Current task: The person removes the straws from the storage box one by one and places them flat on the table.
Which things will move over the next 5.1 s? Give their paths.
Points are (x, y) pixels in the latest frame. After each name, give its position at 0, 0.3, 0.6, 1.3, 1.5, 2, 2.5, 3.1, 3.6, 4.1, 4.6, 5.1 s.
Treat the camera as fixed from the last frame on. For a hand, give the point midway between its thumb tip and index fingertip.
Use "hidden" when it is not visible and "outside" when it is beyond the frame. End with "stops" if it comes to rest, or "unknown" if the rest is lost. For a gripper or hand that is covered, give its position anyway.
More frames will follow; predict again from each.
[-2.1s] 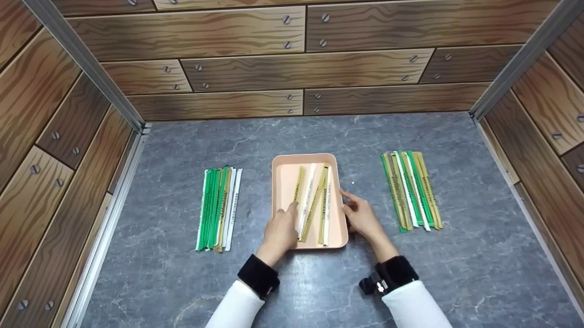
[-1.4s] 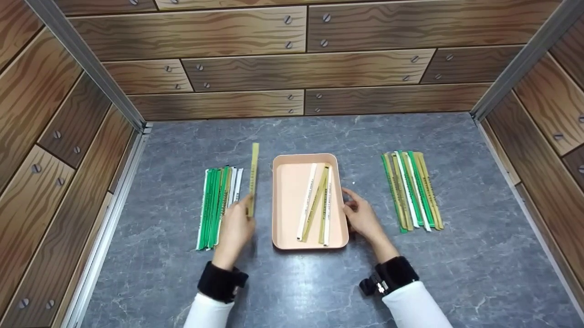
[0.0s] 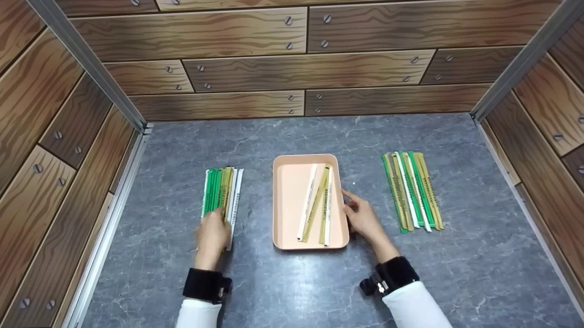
white paper-wrapped straw: (328, 206) (328, 206) (328, 206) (328, 206) (328, 206) (329, 202) (324, 201) (346, 190) (391, 188) (395, 188) stops
left hand: (236, 218) (260, 203) (280, 198) stops
right hand: (349, 201) (350, 201) (349, 201) (349, 201) (348, 201) (337, 222) (334, 216) (355, 203) (401, 200) (397, 196) (336, 208) (330, 211)

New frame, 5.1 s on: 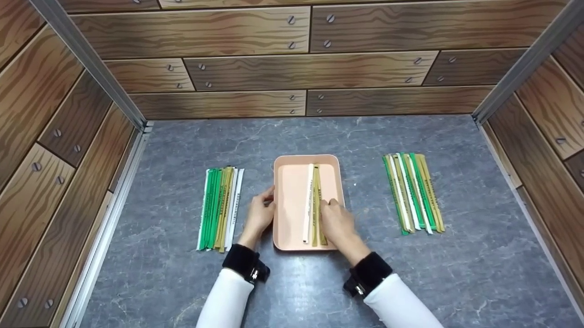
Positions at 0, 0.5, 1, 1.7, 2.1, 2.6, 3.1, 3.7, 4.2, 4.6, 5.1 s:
yellow paper-wrapped straw: (321, 205) (323, 203) (326, 203) (354, 185) (398, 188) (408, 192) stops
yellow paper-wrapped straw: (315, 207) (315, 207) (315, 207) (315, 207) (315, 207) (315, 207) (315, 207) (315, 207) (321, 204) (324, 206) (346, 192)
right hand: (331, 213) (332, 217) (333, 213) (364, 196) (405, 198) (415, 196) (362, 198) (323, 214) (330, 215) (332, 214) (355, 202)

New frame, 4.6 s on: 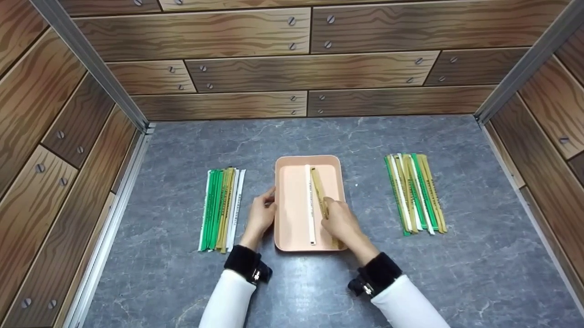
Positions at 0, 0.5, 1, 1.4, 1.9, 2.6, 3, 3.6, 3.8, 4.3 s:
yellow paper-wrapped straw: (325, 207) (347, 193) (397, 189) (412, 193) stops
white paper-wrapped straw: (310, 205) (310, 205) (310, 205) (310, 205) (310, 205) (310, 204) (311, 204) (315, 207) (315, 204) (340, 188)
right hand: (333, 215) (356, 202) (402, 198) (412, 198) (388, 195) (320, 211) (320, 212) (327, 219) (327, 212) (351, 200)

